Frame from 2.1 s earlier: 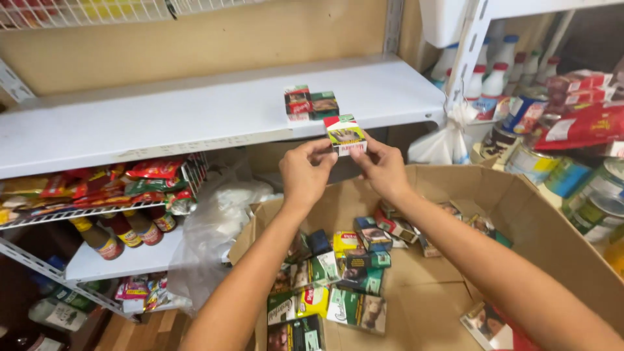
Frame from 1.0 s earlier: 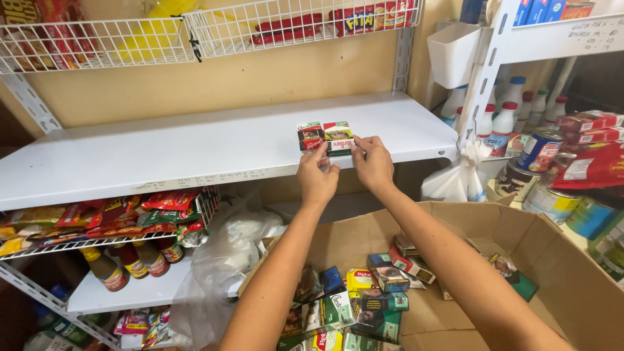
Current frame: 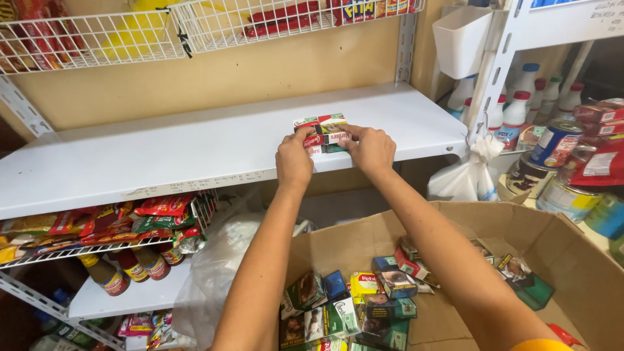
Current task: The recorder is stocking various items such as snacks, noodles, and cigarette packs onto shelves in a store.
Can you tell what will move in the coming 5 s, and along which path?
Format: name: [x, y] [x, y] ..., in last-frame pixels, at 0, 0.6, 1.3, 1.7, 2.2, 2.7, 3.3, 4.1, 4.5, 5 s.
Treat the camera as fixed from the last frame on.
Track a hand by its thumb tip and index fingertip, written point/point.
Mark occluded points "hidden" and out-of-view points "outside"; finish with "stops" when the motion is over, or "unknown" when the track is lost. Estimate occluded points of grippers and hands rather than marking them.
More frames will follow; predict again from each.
red instant noodle packet: [565, 336] [565, 336] [565, 336] [565, 336] outside [485, 332] [482, 313] [440, 299] [441, 303] [434, 298]
red and white Marlboro pack: outside outside outside outside outside [450, 299] [439, 291] [451, 258] stops
left hand: [306, 151]/[310, 129] [307, 153]/[295, 110] [333, 163]/[324, 131] [436, 336]/[437, 315] [438, 341]/[435, 319] [418, 280]/[414, 266] [410, 298]/[406, 283] [424, 303]/[415, 279] [412, 300]/[414, 274] [412, 265]/[413, 269]
right hand: [340, 143]/[343, 124] [341, 148]/[350, 109] [379, 177]/[378, 142] outside/[466, 326] outside/[504, 350] [439, 296]/[436, 257] [483, 305]/[495, 304] [463, 323]/[446, 306] [479, 304]/[451, 309] [478, 308]/[447, 295]

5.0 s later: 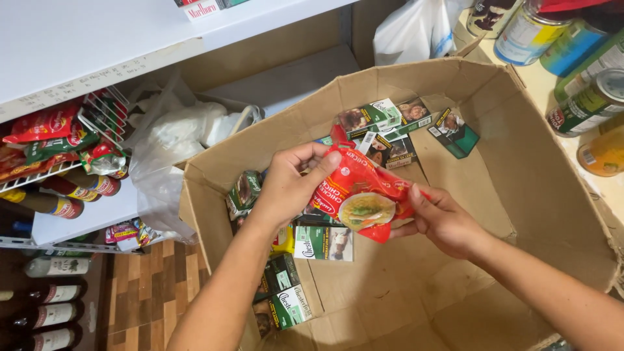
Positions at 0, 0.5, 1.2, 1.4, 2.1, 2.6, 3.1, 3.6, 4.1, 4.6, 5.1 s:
red instant noodle packet: [359, 193] [362, 227] [365, 219] [364, 215] [359, 211] [368, 203] [365, 199] [363, 184] [372, 199] [339, 58] outside
left hand: [337, 157]/[342, 160] [358, 172]/[356, 171] [338, 194]/[340, 189] [339, 178]/[339, 174] [353, 210]/[350, 184] [335, 195]/[334, 180] [327, 168]/[323, 149] [326, 161]/[327, 165] [332, 155]/[334, 134] [344, 126]/[312, 78] [294, 30]/outside
right hand: [412, 188]/[383, 177] [391, 218]/[366, 208] [381, 238]/[373, 215] [385, 228]/[377, 212] [440, 199]/[399, 187] [412, 177]/[391, 169] [428, 170]/[397, 162] [432, 160]/[394, 153] [398, 198]/[386, 159] [370, 59]/[368, 36] [310, 11]/outside

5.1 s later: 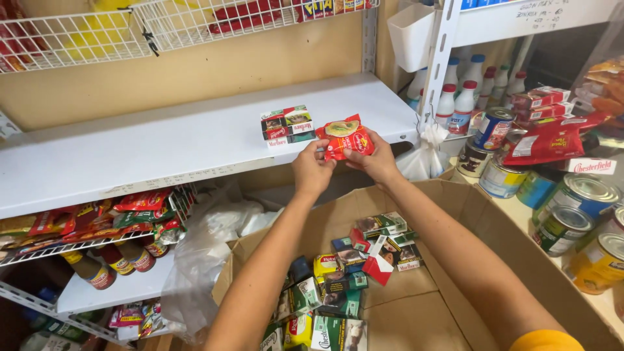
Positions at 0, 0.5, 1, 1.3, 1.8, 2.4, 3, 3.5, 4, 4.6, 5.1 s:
red instant noodle packet: [344, 138] [338, 132] [332, 130] [329, 122] [330, 121] [339, 130] stops
yellow Rebisco Cream packet: [298, 331] [298, 331] [298, 331] [298, 331] [298, 331] [298, 331] [298, 331] [298, 331] [298, 331] [298, 331] [334, 302]
brown Rebisco peanut butter packet: hidden hidden hidden hidden hidden hidden hidden [344, 256] [355, 259] [438, 270] [438, 270]
dark green cigarette pack with face picture: hidden hidden hidden hidden hidden [345, 279] [345, 279] [345, 279] [359, 275] [392, 311] [420, 340]
left hand: [335, 160]/[329, 142] [328, 155]/[317, 127] [329, 171]/[329, 139] [326, 172]/[324, 136] [326, 176]/[324, 138] [333, 213]/[338, 189] [317, 278]/[319, 255] [326, 297]/[326, 258] [334, 290]/[329, 276] [313, 310]/[335, 265] [335, 276]/[343, 249]
right hand: [347, 151]/[356, 130] [345, 142]/[353, 120] [347, 153]/[342, 134] [341, 151]/[340, 131] [339, 151]/[340, 133] [363, 198]/[360, 190] [347, 265]/[339, 258] [363, 261]/[339, 244] [371, 267]/[346, 249] [354, 324]/[341, 312] [306, 339]/[292, 327]

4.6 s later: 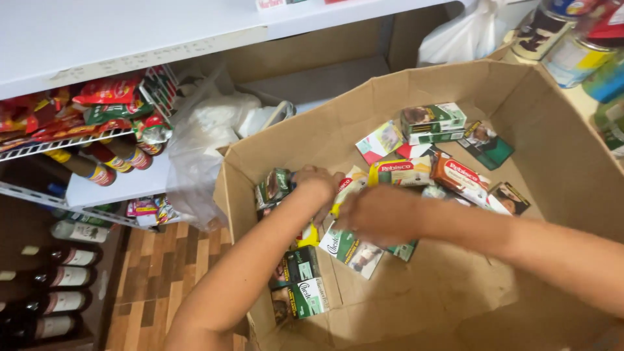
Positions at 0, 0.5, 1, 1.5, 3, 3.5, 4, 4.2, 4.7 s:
yellow Rebisco Cream packet: [307, 237] [349, 207] [392, 175] [436, 143] [404, 154] [392, 177] [387, 214] [392, 203] [399, 177]
dark green cigarette pack with face picture: [407, 221] [431, 246] stops
left hand: [317, 221]/[340, 173] [341, 186]/[351, 156] [336, 167]/[331, 150] [357, 210]/[348, 204] [374, 161]/[375, 143] [358, 149]/[357, 153] [396, 162]/[395, 163] [389, 172]/[386, 175] [393, 150]/[387, 139]
right hand: [364, 237]/[349, 225] [311, 245]/[296, 234] [348, 200]/[332, 188] [447, 145]/[445, 116] [454, 135]/[425, 144] [436, 182]/[442, 184] [396, 220]/[381, 215] [396, 214]/[384, 200] [416, 178]/[398, 172]

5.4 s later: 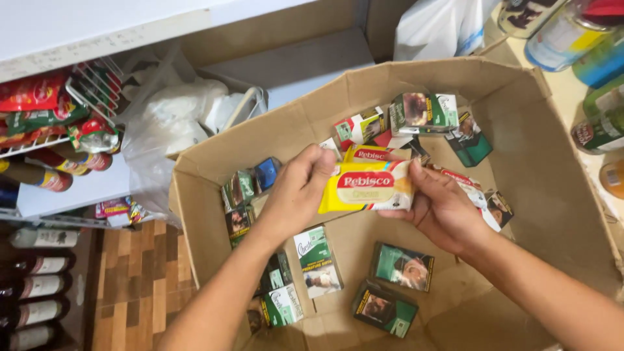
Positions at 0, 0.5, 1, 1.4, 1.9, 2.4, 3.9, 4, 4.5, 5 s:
yellow Rebisco Cream packet: [367, 186] [371, 193] [368, 208] [363, 209] [365, 201] [372, 191] [379, 170] [378, 170] [377, 155] [421, 15]
left hand: [332, 154]/[327, 169] [326, 153]/[329, 171] [365, 216]/[360, 192] [362, 220]/[352, 206] [354, 214]/[362, 175] [367, 242]/[363, 163] [356, 204]/[348, 160] [353, 202]/[350, 160] [343, 170]/[334, 125] [407, 77]/[393, 23]
right hand: [416, 165]/[386, 163] [415, 171]/[393, 187] [399, 182]/[389, 195] [395, 197]/[386, 187] [411, 187]/[405, 174] [400, 191]/[389, 163] [404, 198]/[402, 170] [405, 197]/[406, 167] [421, 161]/[405, 138] [434, 35]/[439, 14]

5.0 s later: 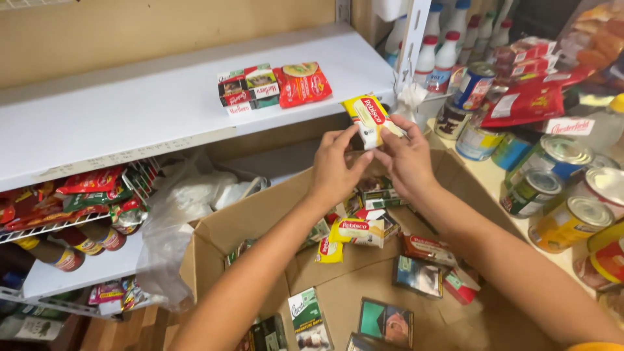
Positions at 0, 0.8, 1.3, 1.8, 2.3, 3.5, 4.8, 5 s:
yellow Rebisco Cream packet: [372, 121] [352, 90] [348, 83] [344, 82] [345, 100] hidden hidden hidden
yellow Rebisco Cream packet: [357, 231] [357, 231] [357, 231] [357, 231] [357, 231] [362, 186] [359, 230] [362, 228]
left hand: [369, 155]/[358, 125] [349, 109]/[345, 103] [348, 120]/[343, 93] [350, 124]/[339, 90] [352, 193]/[353, 177] [324, 193]/[331, 186] [326, 194]/[344, 214] [327, 196]/[341, 223]
right hand: [387, 131]/[390, 119] [371, 103]/[372, 97] [366, 110]/[363, 92] [369, 119]/[358, 90] [381, 164]/[373, 143] [384, 210]/[380, 167] [395, 220]/[378, 224] [398, 214]/[390, 219]

